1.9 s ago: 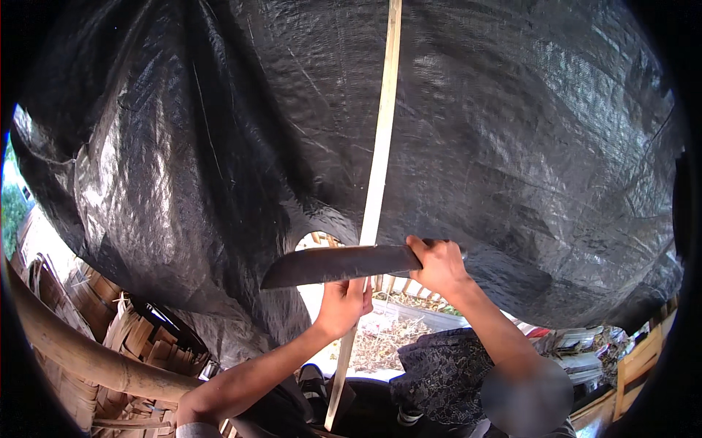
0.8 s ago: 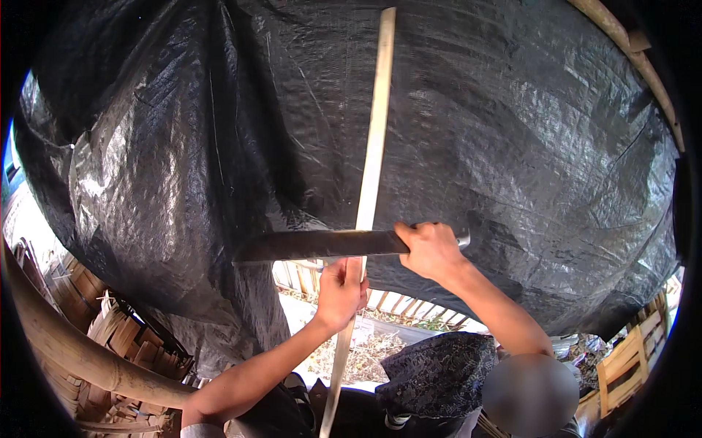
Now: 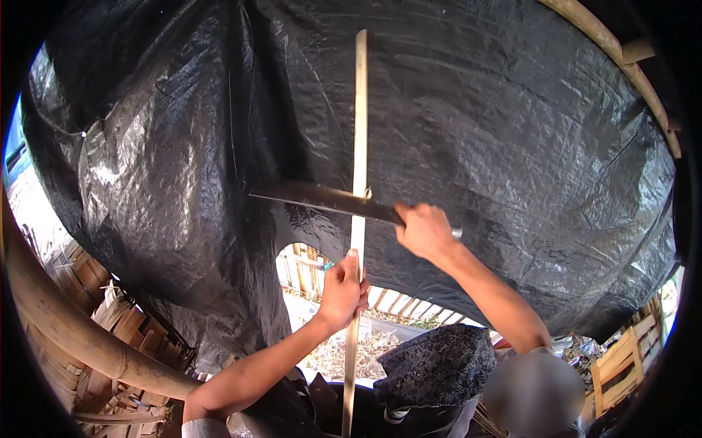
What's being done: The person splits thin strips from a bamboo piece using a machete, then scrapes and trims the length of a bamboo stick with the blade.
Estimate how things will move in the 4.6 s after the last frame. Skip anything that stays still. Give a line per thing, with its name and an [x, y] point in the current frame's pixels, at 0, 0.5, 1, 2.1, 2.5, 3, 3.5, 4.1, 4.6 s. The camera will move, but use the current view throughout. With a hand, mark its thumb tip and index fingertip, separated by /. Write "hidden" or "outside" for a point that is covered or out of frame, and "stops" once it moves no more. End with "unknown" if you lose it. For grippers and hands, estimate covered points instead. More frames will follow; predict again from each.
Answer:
long bamboo strip: [359, 221] [356, 224] [364, 219] [373, 204] [367, 213] [353, 221] [349, 210] [355, 215] [354, 216]
machete: [356, 206] [349, 213] [352, 243] [434, 111] [417, 194] [418, 203] [328, 279] [390, 162] [341, 281]
left hand: [352, 253]/[361, 278] [352, 260]/[358, 287] [356, 263]/[362, 290] [365, 266]/[374, 296] [357, 252]/[364, 281] [342, 251]/[353, 277] [336, 256]/[339, 297] [336, 265]/[348, 295] [346, 281]/[351, 290]
right hand: [396, 229]/[402, 218] [391, 232]/[397, 222] [397, 228]/[397, 216] [434, 129]/[441, 150] [419, 203]/[429, 219] [400, 239]/[404, 259] [370, 276]/[364, 258] [405, 203]/[410, 200] [386, 274]/[382, 253]

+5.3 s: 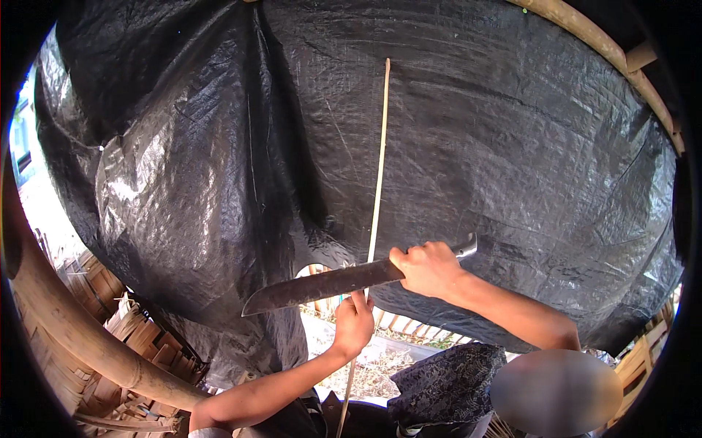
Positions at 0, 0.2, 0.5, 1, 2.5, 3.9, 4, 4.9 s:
long bamboo strip: [373, 241] [362, 248] [363, 242] [361, 245] [384, 243] [394, 232] [410, 230] [372, 228]
machete: [360, 277] [357, 220] [345, 263] [352, 264] [417, 112] [450, 101] [445, 98] [435, 226]
left hand: [354, 288]/[367, 314] [347, 280]/[362, 304] [346, 285]/[364, 307] [344, 283]/[358, 306] [364, 292]/[377, 314] [372, 296]/[386, 322] [377, 299]/[392, 325] [375, 287]/[375, 292]
right hand: [405, 269]/[403, 252] [405, 231]/[405, 220] [391, 267]/[395, 253] [393, 259]/[393, 248] [436, 141]/[445, 146] [451, 119]/[455, 126] [454, 121]/[460, 138] [424, 244]/[437, 265]

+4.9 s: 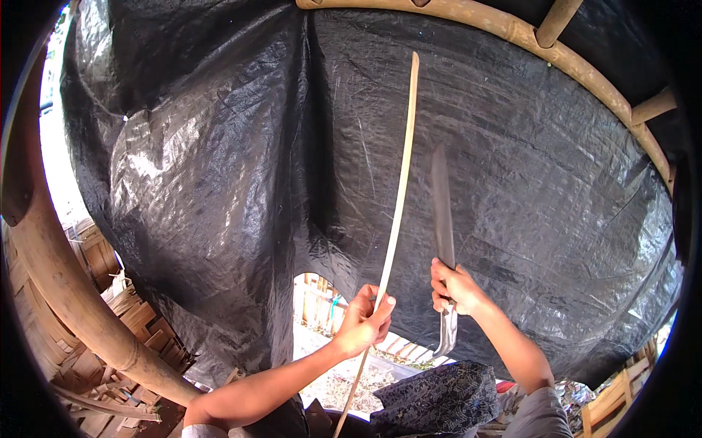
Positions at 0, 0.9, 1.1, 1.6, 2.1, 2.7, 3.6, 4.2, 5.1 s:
long bamboo strip: [393, 241] [396, 253] [397, 250] [389, 257] [380, 256] [382, 258] [395, 249] [376, 260] [382, 256]
machete: [445, 246] [427, 191] [374, 285] [370, 293] [361, 271] [365, 290] [359, 292] [355, 305] [390, 208]
left hand: [390, 295]/[387, 301] [390, 300]/[397, 332] [384, 292]/[391, 323] [384, 294]/[387, 315] [370, 280]/[382, 310] [373, 286]/[386, 310] [380, 289]/[388, 316] [364, 284]/[376, 307] [370, 285]/[381, 314]
right hand: [434, 262]/[443, 282] [445, 221]/[451, 221] [424, 282]/[424, 266] [415, 293]/[415, 280] [403, 275]/[407, 269] [409, 287]/[408, 275] [412, 296]/[414, 286] [398, 286]/[399, 276] [427, 239]/[425, 232]

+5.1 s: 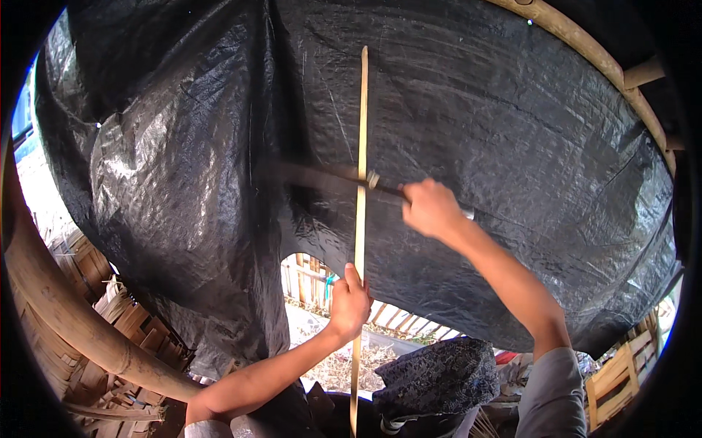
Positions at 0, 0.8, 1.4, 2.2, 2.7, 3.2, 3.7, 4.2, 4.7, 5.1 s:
long bamboo strip: [360, 232] [367, 238] [360, 236] [346, 241] [324, 242] [298, 241] [311, 261] [302, 268] [309, 274] [299, 266]
machete: [364, 183] [342, 221] [362, 160] [363, 235] [387, 267] [390, 263] [378, 259] [386, 264] [386, 331] [382, 400]
left hand: [350, 264]/[364, 292] [353, 262]/[369, 293] [346, 265]/[362, 295] [340, 260]/[354, 287] [328, 259]/[335, 266] [306, 249]/[309, 250] [311, 252]/[311, 253] [303, 253]/[304, 258] [314, 263]/[311, 268] [313, 274]/[308, 275]
right hand: [405, 212]/[403, 205] [394, 228]/[393, 219] [398, 202]/[401, 197] [403, 250]/[405, 246] [391, 286]/[398, 299] [398, 284]/[403, 300] [393, 286]/[395, 297] [392, 286]/[396, 302] [390, 356]/[396, 381] [382, 421]/[377, 435]

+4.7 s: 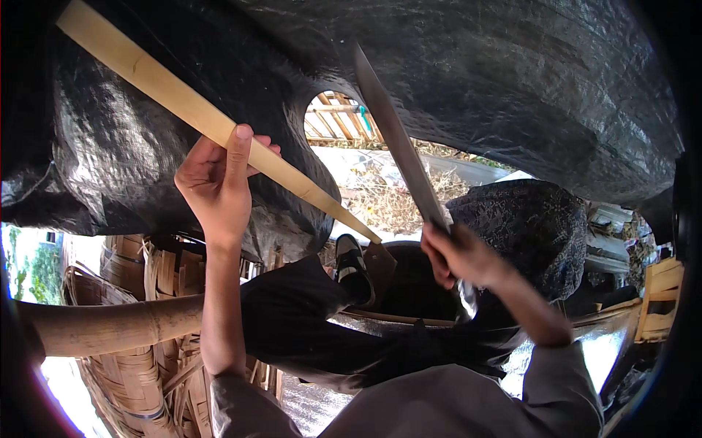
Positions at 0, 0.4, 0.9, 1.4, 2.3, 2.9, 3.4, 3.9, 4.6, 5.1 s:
long bamboo strip: [244, 145] [229, 141] [196, 141] [210, 192] [217, 205] [217, 207] [215, 209] [212, 213] [224, 220] [223, 254]
machete: [417, 181] [432, 269] [417, 289] [409, 259] [395, 261] [389, 259] [374, 241] [377, 235] [387, 228] [389, 229]
left hand: [239, 128]/[248, 133] [250, 142]/[252, 144] [213, 137]/[220, 128] [170, 154]/[166, 141] [116, 170]/[158, 191] [119, 178]/[158, 195] [120, 180]/[156, 199] [117, 189]/[153, 203] [118, 204]/[155, 217] [114, 253]/[147, 260]
right hand: [426, 221]/[439, 258] [431, 302]/[428, 318] [421, 331]/[421, 317] [413, 307]/[410, 291] [405, 297]/[407, 290] [403, 288]/[404, 282] [395, 279]/[399, 273] [395, 269]/[398, 260] [397, 267]/[404, 256] [395, 265]/[399, 262]

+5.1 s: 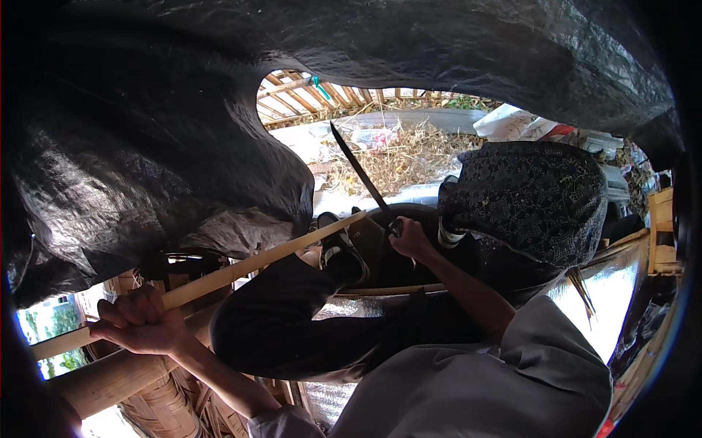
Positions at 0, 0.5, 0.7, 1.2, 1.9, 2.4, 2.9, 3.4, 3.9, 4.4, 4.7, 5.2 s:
long bamboo strip: [197, 288] [198, 291] [198, 289] [200, 291] [201, 293] [202, 298] [208, 295] stops
machete: [378, 197] [373, 209] [378, 224] [379, 223] [381, 218] [376, 220] [375, 222] [385, 224] [378, 224] [384, 218] [374, 217] [368, 216]
left hand: [91, 329]/[124, 324] [91, 332]/[126, 329] [90, 331]/[126, 328] [91, 336]/[123, 332] [92, 336]/[126, 333] [94, 351]/[129, 342] [93, 352]/[129, 345] [92, 350]/[128, 344] [93, 353]/[128, 347] [93, 351]/[127, 343] [91, 351]/[126, 348] [89, 338]/[124, 335]
right hand: [392, 236]/[396, 231] [394, 244]/[396, 237] [398, 251]/[402, 245] [400, 251]/[403, 242] [399, 249]/[405, 242] [398, 247]/[400, 239] [399, 249]/[400, 242] [401, 250]/[405, 246] [396, 252]/[400, 245] [400, 251]/[404, 244] [393, 250]/[397, 243] [393, 250]/[394, 244]

